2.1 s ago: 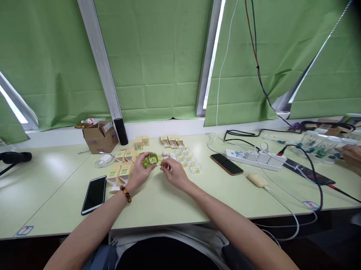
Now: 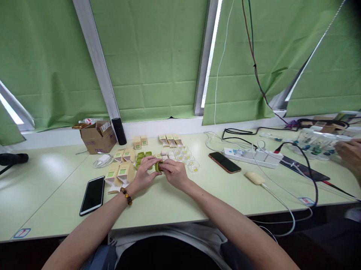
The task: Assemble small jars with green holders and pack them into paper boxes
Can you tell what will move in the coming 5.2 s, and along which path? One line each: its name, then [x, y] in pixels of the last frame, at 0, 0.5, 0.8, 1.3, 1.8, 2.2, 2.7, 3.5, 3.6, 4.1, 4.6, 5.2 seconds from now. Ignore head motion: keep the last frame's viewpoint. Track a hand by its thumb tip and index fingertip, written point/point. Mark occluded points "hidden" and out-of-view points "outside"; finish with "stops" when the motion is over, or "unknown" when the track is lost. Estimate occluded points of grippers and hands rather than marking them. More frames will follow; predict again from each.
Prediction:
left hand: [162, 171]/[162, 160] [160, 169]/[160, 158] [158, 166]/[155, 157] [155, 164]/[155, 156] [154, 165]/[157, 166] [153, 165]/[155, 167] [151, 165]/[154, 167] [157, 167]/[158, 157] stops
right hand: [162, 166]/[157, 168] [163, 165]/[157, 164] [163, 167]/[160, 157] [162, 166]/[162, 157] [162, 168]/[160, 159] [162, 169]/[160, 161] [164, 167]/[161, 159] [163, 168]/[160, 160] [163, 168]/[160, 162] [162, 168]/[157, 164] stops

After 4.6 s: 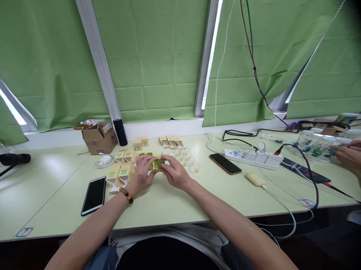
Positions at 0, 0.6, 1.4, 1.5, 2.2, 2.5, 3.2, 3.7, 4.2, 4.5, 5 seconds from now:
green square holder: [159, 164] [159, 164] [160, 161] [162, 159] [161, 164] [154, 161] [150, 160] [149, 159] [149, 158] [150, 159] [151, 160]
small white jar: hidden hidden hidden [167, 171] [167, 171] [167, 171] [167, 169] [166, 169] [167, 157] [168, 157] [168, 160]
left hand: [157, 168]/[158, 159] [157, 169]/[158, 158] [156, 168]/[157, 156] [156, 168]/[156, 155] [160, 169]/[162, 159] [155, 166]/[154, 156] [155, 165]/[150, 155] [154, 163]/[149, 155] [154, 162]/[148, 154] [154, 163]/[148, 154] [155, 164]/[151, 155]
right hand: [163, 169]/[156, 165] [163, 169]/[156, 166] [162, 166]/[163, 159] [164, 162]/[165, 160] [167, 157]/[165, 167] [172, 153]/[168, 160] [167, 170]/[166, 164] [169, 170]/[166, 167] [170, 158]/[166, 154] [172, 155]/[166, 155] [166, 163]/[164, 155]

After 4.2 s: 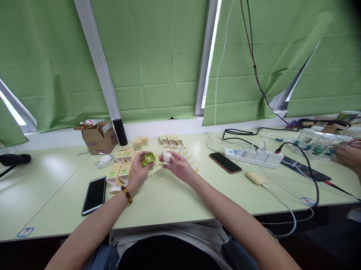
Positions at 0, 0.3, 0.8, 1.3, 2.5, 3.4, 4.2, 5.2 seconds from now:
green square holder: [149, 157] [150, 158] [152, 160] [155, 162] stops
small white jar: [167, 157] [168, 156] [168, 159] [164, 160] [162, 162] [163, 161] [160, 163] [161, 164]
left hand: [154, 162]/[148, 153] [154, 162]/[148, 154] [155, 164]/[151, 155] [156, 166]/[155, 157] [158, 167]/[159, 154] [158, 166]/[159, 155] [161, 164]/[158, 154] [160, 163]/[161, 157]
right hand: [170, 157]/[166, 154] [172, 155]/[166, 155] [166, 163]/[164, 154] [163, 164]/[163, 156] [162, 163]/[162, 160] [161, 162]/[163, 159] [161, 169]/[159, 159] [162, 167]/[158, 161]

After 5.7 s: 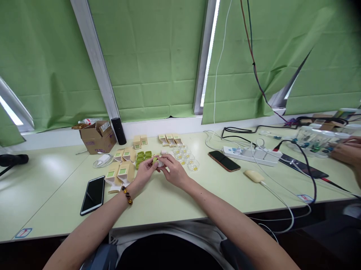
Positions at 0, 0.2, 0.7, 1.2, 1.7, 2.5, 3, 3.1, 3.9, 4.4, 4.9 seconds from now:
left hand: [160, 162]/[162, 158] [162, 164]/[161, 157] [160, 164]/[162, 156] [160, 164]/[159, 157] [159, 167]/[158, 156] [161, 164]/[161, 159] [159, 162]/[160, 159] [159, 162]/[160, 159] [157, 162]/[160, 160] [155, 163]/[159, 155] [158, 167]/[152, 153]

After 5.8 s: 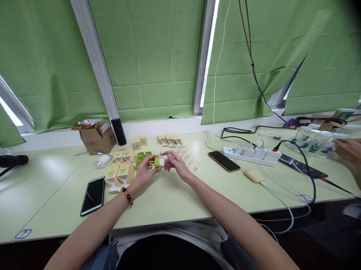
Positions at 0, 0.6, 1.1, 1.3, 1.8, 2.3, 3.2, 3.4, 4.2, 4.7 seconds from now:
green square holder: [157, 161] [150, 158] [149, 158] [148, 159] [149, 159] [148, 158] [145, 156] [145, 155] [154, 158] [157, 159]
small white jar: [161, 161] [155, 157] [154, 157] [153, 157] [152, 157] [151, 156] [149, 155] [150, 154] [158, 160] [160, 161]
clear plastic cover with yellow label: [193, 167] [193, 167] [175, 162] [167, 160] [163, 157] [165, 157] [162, 159] [164, 158] [163, 163] [162, 163]
left hand: [162, 168]/[158, 157] [155, 159]/[151, 153] [153, 159]/[151, 154] [151, 159]/[151, 154] [149, 158]/[150, 154] [149, 158]/[149, 155] [151, 159]/[145, 150] [151, 159]/[145, 149] [157, 163]/[153, 153] [158, 165]/[156, 155]
right hand: [167, 154]/[163, 156] [200, 165]/[194, 164] [179, 162]/[178, 164] [169, 163]/[172, 162] [166, 153]/[164, 151] [168, 151]/[167, 148] [159, 165]/[166, 150] [164, 157]/[170, 148] [163, 156]/[163, 155] [163, 156]/[163, 155]

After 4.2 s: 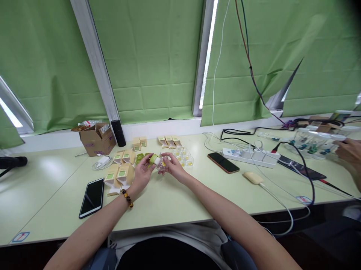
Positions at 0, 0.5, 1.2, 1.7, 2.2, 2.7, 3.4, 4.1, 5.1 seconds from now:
green square holder: [153, 159] [156, 160] [159, 160] [159, 160] [158, 159] [157, 158] [161, 158] [165, 157] [157, 168]
small white jar: [157, 161] [160, 162] [161, 163] [159, 163] [158, 163] [158, 162] [161, 162] [166, 161] hidden
clear plastic cover with yellow label: [162, 164] [162, 164] [161, 162] [159, 162] [158, 161] [158, 161] [161, 161] [166, 159] [158, 171]
left hand: [156, 164]/[153, 154] [158, 166]/[156, 157] [158, 167]/[152, 155] [158, 166]/[155, 158] [158, 165]/[154, 156] [156, 164]/[153, 155] [157, 167]/[154, 155] [158, 166]/[154, 158] [160, 174]/[159, 160]
right hand: [163, 157]/[162, 156] [163, 157]/[162, 156] [165, 156]/[164, 154] [163, 158]/[161, 155] [161, 163]/[160, 155] [158, 169]/[158, 153] [166, 158]/[163, 153] [167, 157]/[166, 153] [171, 158]/[171, 149]

